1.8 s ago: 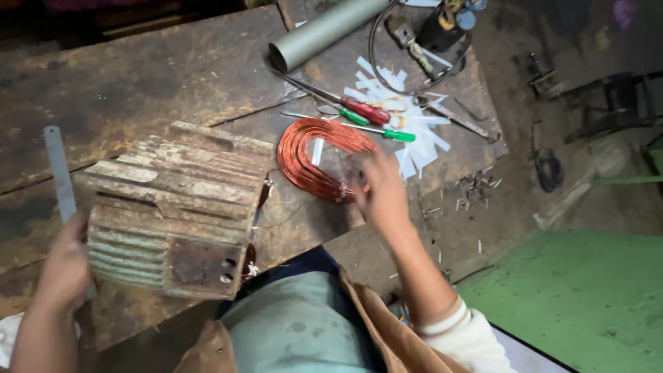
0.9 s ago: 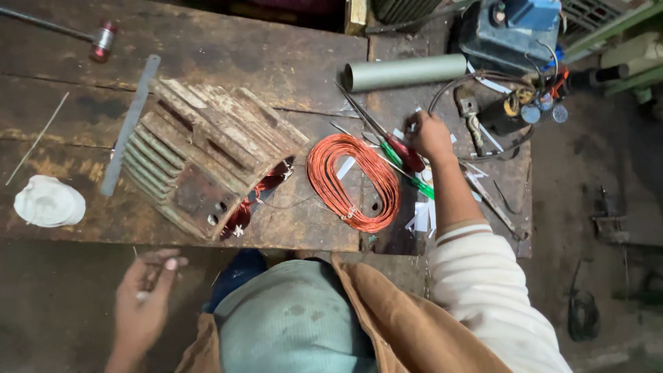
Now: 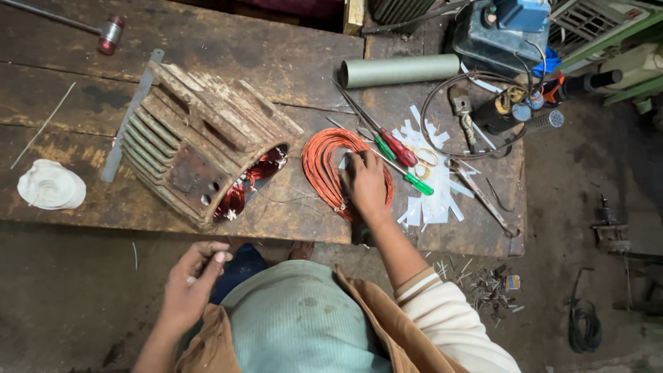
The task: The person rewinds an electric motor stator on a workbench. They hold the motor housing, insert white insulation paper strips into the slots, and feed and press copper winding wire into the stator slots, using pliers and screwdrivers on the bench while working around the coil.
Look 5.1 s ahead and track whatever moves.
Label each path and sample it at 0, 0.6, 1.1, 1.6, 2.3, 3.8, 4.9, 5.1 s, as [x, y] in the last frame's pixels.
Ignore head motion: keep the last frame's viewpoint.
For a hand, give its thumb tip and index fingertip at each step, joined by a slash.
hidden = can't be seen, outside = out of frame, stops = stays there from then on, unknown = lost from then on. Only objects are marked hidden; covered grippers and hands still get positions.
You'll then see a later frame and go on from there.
ribbed metal motor stator housing: [207, 145] [207, 145] [207, 145] [207, 145] [207, 145] [207, 145] [193, 131] [193, 131]
white insulation paper strip: [343, 162] [336, 162] [356, 152] [306, 225] [269, 232] [263, 246] hidden hidden
left hand: [221, 258]/[225, 248] [239, 261]/[243, 250] [267, 249]/[264, 236] [290, 259]/[281, 247] [286, 256]/[282, 248] [244, 205]/[247, 197] [152, 118]/[161, 109] [145, 111]/[150, 112]
right hand: [341, 170]/[350, 153] [348, 182]/[356, 158] [373, 186]/[397, 154] [329, 273]/[330, 266] [326, 294]/[332, 272] [268, 211]/[269, 196] [220, 170]/[226, 160] [221, 173]/[229, 163]

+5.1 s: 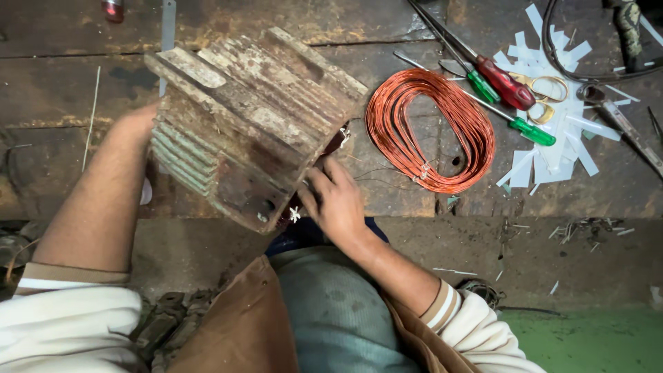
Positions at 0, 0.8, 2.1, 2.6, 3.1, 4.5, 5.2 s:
ribbed metal motor stator housing: [255, 126] [253, 126] [252, 133] [252, 134] [253, 135] [256, 146] [214, 148]
left hand: [197, 108]/[202, 103] [182, 96]/[199, 106] [183, 91]/[201, 102] [182, 88]/[202, 96] [178, 91]/[201, 99] [189, 96]/[211, 95] [179, 101]/[199, 105]
right hand: [300, 188]/[307, 174] [306, 190]/[314, 181] [294, 196]/[295, 180] [294, 196]/[295, 181] [296, 201]/[294, 187] [306, 214]/[302, 201] [283, 219]/[273, 202]

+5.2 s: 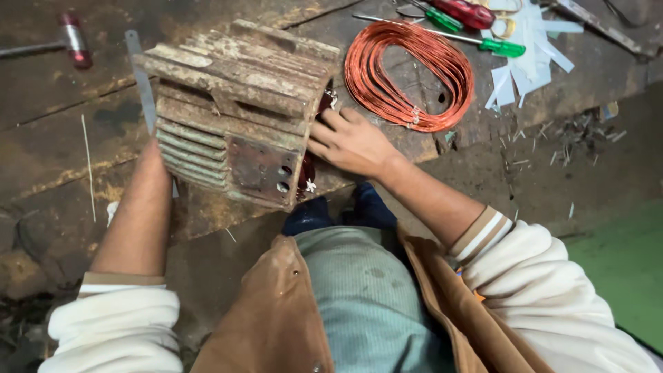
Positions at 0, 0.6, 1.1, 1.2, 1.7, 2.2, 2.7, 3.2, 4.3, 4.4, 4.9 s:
ribbed metal motor stator housing: [238, 116] [225, 116] [234, 117] [235, 116] [235, 120] [236, 116] stops
left hand: [193, 83]/[210, 87] [192, 69]/[204, 74] [197, 73]/[208, 78] [197, 75]/[208, 79] [202, 74]/[211, 79] [203, 80]/[211, 84] [204, 83]/[211, 88] [197, 85]/[204, 90] stops
right hand: [327, 151]/[312, 138] [316, 148]/[316, 128] [323, 141]/[327, 126] [322, 143]/[325, 129] [323, 143]/[326, 128] [344, 147]/[332, 131] [345, 142]/[332, 125] [347, 146]/[334, 122] [339, 142]/[329, 122] stops

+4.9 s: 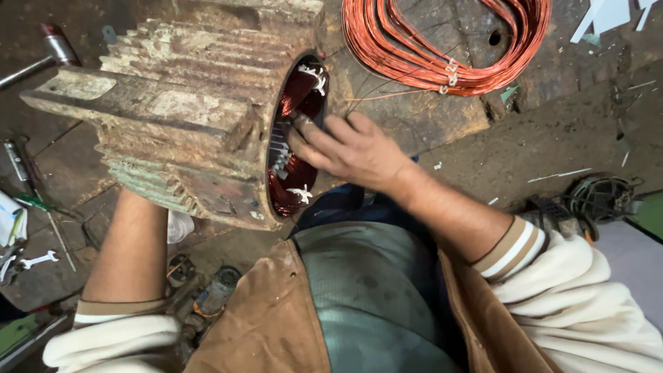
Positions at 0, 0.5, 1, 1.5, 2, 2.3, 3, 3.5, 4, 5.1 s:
ribbed metal motor stator housing: [202, 119] [200, 119] [257, 86] [264, 88] [210, 103] [146, 138] [77, 219] [117, 191] [274, 158] [274, 158]
left hand: [170, 89]/[180, 93] [171, 85]/[182, 90] [172, 89]/[182, 94] [170, 82]/[178, 87] [172, 84]/[180, 90] [174, 83]/[181, 91] [156, 83]/[166, 92] [139, 129]/[149, 135] [196, 219]/[202, 222] unknown
right hand: [321, 148]/[295, 133] [317, 146]/[295, 118] [327, 133]/[312, 116] [332, 135]/[315, 118] [326, 146]/[303, 123] [316, 157]/[289, 129] [278, 211]/[250, 180] [591, 94]/[625, 46] outside outside

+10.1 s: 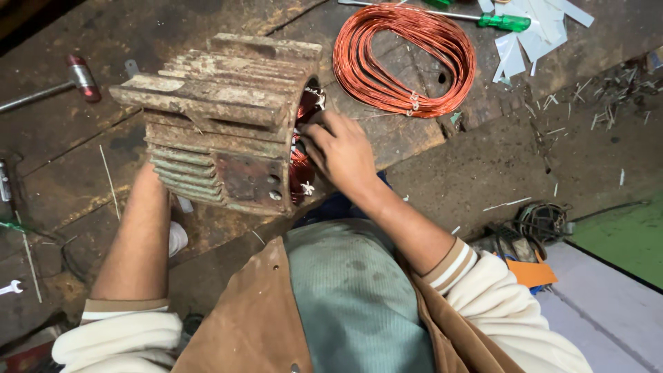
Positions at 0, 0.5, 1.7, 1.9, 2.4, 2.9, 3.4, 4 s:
left hand: [185, 91]/[202, 87] [184, 91]/[202, 88] [185, 100]/[204, 96] [186, 96]/[206, 94] [187, 104]/[206, 100] [185, 100]/[204, 98] [185, 106]/[205, 104] [186, 109]/[206, 108]
right hand: [307, 145]/[308, 133] [308, 144]/[307, 131] [312, 138]/[307, 123] [311, 135]/[311, 120] [309, 133]/[309, 125] [306, 132]/[306, 118] [302, 132]/[301, 119] [305, 136]/[303, 121]

